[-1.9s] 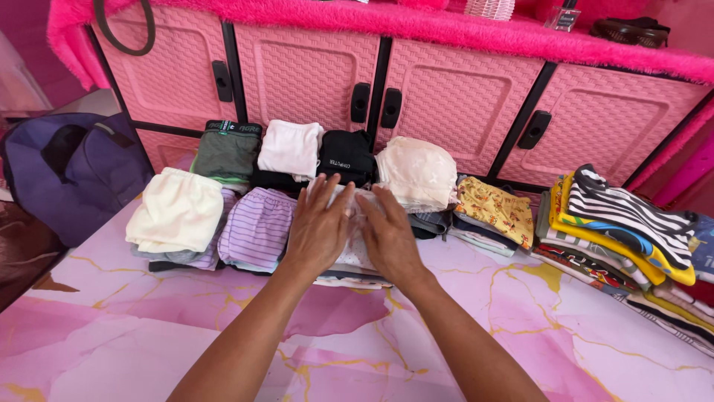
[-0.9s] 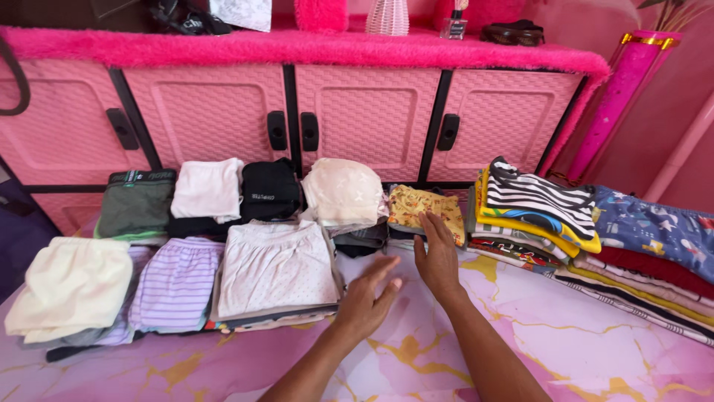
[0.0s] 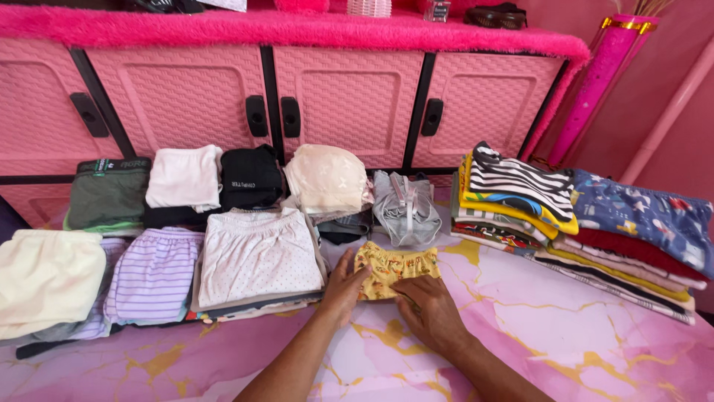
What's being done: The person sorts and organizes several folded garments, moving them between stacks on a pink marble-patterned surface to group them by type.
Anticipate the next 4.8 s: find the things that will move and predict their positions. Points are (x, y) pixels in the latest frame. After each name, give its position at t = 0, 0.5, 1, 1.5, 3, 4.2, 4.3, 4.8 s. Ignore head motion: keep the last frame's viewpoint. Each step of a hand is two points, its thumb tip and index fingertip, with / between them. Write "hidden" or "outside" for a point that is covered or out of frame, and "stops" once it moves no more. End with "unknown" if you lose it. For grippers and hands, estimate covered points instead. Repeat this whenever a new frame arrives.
yellow patterned shorts: (396, 271) (391, 284) (240, 256) (253, 250) (267, 286) stops
gray camisole: (405, 209) (405, 209) (405, 209) (405, 209) (388, 251) (393, 292) (391, 284) (241, 249)
left hand: (368, 267)/(357, 251) (366, 287)/(359, 244) (206, 268)/(186, 223) (261, 248)/(252, 224) (384, 285)/(369, 259) (368, 304)/(366, 274) (364, 299)/(363, 268) (208, 269)/(187, 236)
right hand: (401, 302)/(398, 288) (418, 284)/(412, 255) (279, 249)/(268, 222) (265, 251)/(267, 226) (402, 282)/(395, 264) (417, 293)/(411, 262) (413, 280)/(408, 251) (273, 252)/(265, 231)

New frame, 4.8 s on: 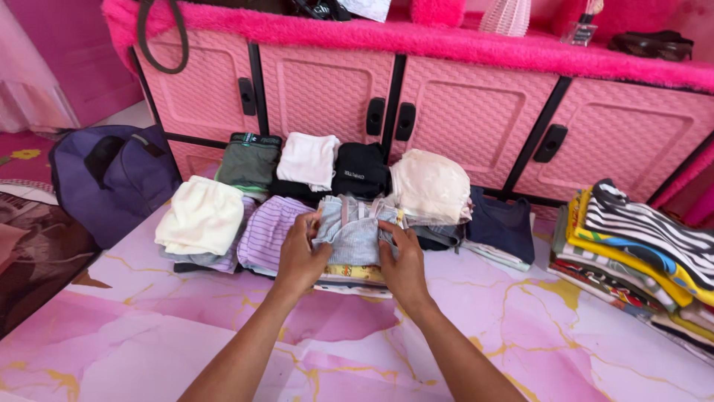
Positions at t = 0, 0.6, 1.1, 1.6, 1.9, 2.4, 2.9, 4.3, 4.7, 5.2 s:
black and white striped top: (649, 231) (649, 231) (649, 231) (649, 231) (649, 231) (649, 231) (659, 233) (545, 210) (524, 209) (546, 205)
left hand: (326, 242)/(318, 210) (368, 253)/(368, 226) (483, 303)/(494, 283) (486, 299)/(487, 280) (486, 302)/(488, 283) (483, 304)/(488, 288) (502, 313)/(506, 301) (497, 210)/(513, 164) (490, 208)/(504, 186) (491, 219)/(498, 214)
right hand: (382, 243)/(380, 222) (388, 247)/(389, 225) (495, 269)/(496, 252) (502, 235)/(504, 223) (489, 245)/(494, 225) (613, 262)/(623, 236) (654, 248)/(654, 238) (554, 240)/(551, 209) (518, 230)/(519, 207) (523, 229)/(525, 210)

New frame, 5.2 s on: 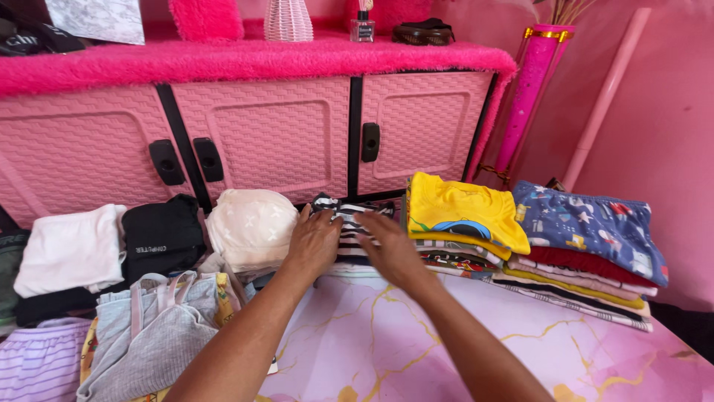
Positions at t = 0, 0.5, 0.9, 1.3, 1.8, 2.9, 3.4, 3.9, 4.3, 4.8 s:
black and white striped top: (351, 226) (339, 238) (339, 238) (339, 238) (339, 238) hidden hidden hidden hidden hidden
yellow shirt with blue print: (464, 212) (469, 212) (444, 270) (408, 275) (352, 189) (352, 211) (376, 230) stops
plain yellow top: (463, 242) (463, 242) (463, 242) (463, 242) (463, 242) (463, 242) (481, 218) (492, 221) (481, 237) (423, 193)
left hand: (332, 234)/(337, 225) (397, 242)/(390, 254) (397, 252)/(403, 245) (375, 257)/(379, 239) (322, 192)/(315, 171) (331, 225)/(329, 208) (380, 234)/(374, 225) (416, 226)/(419, 233) (425, 235)/(417, 231) (360, 192)/(354, 137)
right hand: (361, 238)/(357, 216) (461, 228)/(453, 209) (435, 298)/(437, 269) (447, 288)/(467, 256) (392, 209)/(398, 172) (353, 251)/(352, 222) (463, 228)/(461, 213) (467, 229)/(464, 220) (503, 252)/(509, 242) (429, 211)/(439, 186)

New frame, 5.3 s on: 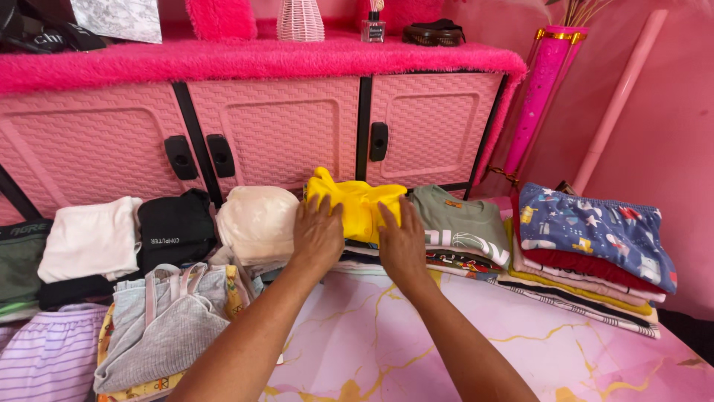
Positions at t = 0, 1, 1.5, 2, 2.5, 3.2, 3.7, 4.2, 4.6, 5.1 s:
plain yellow top: (355, 205) (360, 240) stops
sage green shirt with white lettering: (457, 223) (467, 220) (465, 246) (412, 183) (350, 199) (353, 200) (361, 223) stops
white shirt with black lettering: hidden hidden hidden (453, 231) (453, 231) (453, 231) (453, 231) (450, 220) (453, 223) (470, 254)
left hand: (336, 223)/(338, 203) (434, 265)/(431, 257) (432, 252)/(434, 245) (376, 194)/(374, 166) (343, 220)/(338, 206) (349, 232)/(334, 203) (368, 258)/(364, 223) (419, 299)/(419, 272) (428, 271)/(431, 267) (453, 262)/(450, 244)
right hand: (383, 231)/(384, 208) (479, 243)/(478, 225) (502, 275)/(508, 262) (441, 215)/(454, 188) (369, 218)/(370, 197) (359, 235)/(360, 206) (387, 262)/(385, 228) (458, 251)/(461, 228) (473, 239)/(470, 230) (500, 275)/(505, 262)

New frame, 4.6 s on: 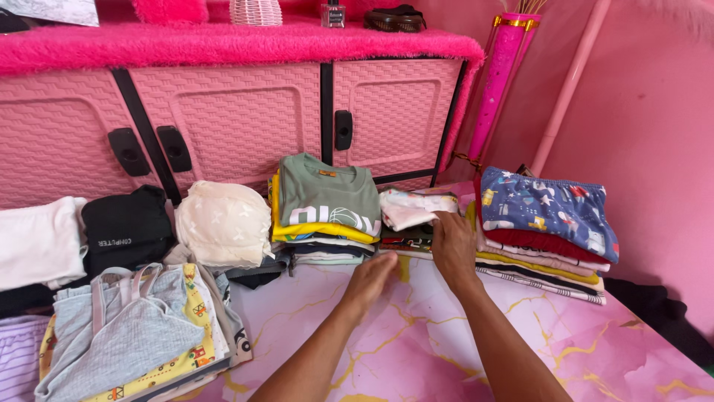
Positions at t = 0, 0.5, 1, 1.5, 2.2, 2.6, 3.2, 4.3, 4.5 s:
white shirt with black lettering: (416, 208) (433, 237) (356, 157) (321, 178) (326, 184) (326, 184) (326, 184) hidden hidden
olive Gucci shirt: hidden (416, 212) (416, 212) (416, 212) (416, 212) (420, 211) (413, 244) (313, 179) (316, 179)
left hand: (393, 256)/(397, 252) (418, 246)/(415, 229) (318, 177)/(309, 139) (302, 216)/(301, 188) (320, 231)/(322, 206) (373, 282)/(376, 270) (387, 234)/(396, 239) (292, 195)/(267, 167) (296, 196)/(271, 163)
right hand: (435, 223)/(433, 215) (462, 256)/(466, 244) (390, 182)/(393, 159) (342, 219)/(333, 188) (410, 235)/(411, 208) (426, 232)/(423, 218) (427, 266)/(426, 248) (351, 197)/(350, 181) (366, 198)/(366, 183)

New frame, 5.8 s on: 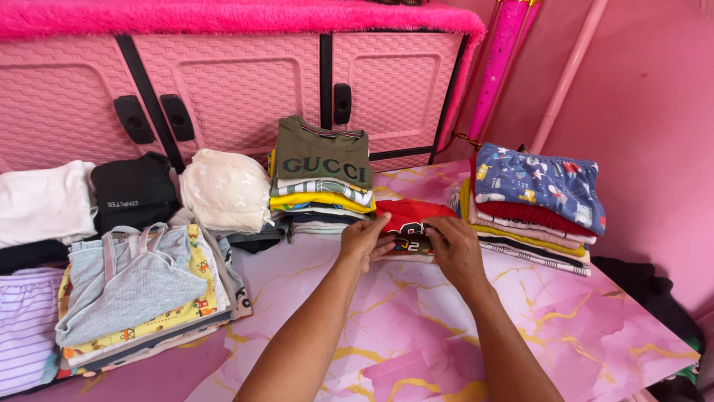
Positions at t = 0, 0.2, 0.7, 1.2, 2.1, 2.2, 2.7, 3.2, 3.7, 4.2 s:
red printed shirt: (413, 218) (414, 227) (358, 261) (261, 291) (282, 304) stops
olive shirt with colorful print: (413, 245) (413, 245) (413, 245) (413, 245) (410, 231) (411, 230) (419, 245) (303, 256) (278, 276) (286, 277)
left hand: (387, 217)/(381, 224) (389, 234)/(372, 225) (330, 282)/(323, 240) (253, 317)/(253, 273) (371, 275)/(370, 258) (371, 240)/(376, 246) (392, 242)/(393, 219) (267, 278)/(254, 246) (257, 307)/(243, 260) (289, 312)/(276, 273)
right hand: (430, 231)/(429, 223) (448, 221)/(457, 219) (414, 268)/(405, 246) (329, 291)/(319, 269) (410, 240)/(407, 228) (417, 234)/(414, 223) (443, 239)/(455, 230) (342, 258)/(338, 216) (314, 270)/(303, 240) (375, 264)/(373, 232)

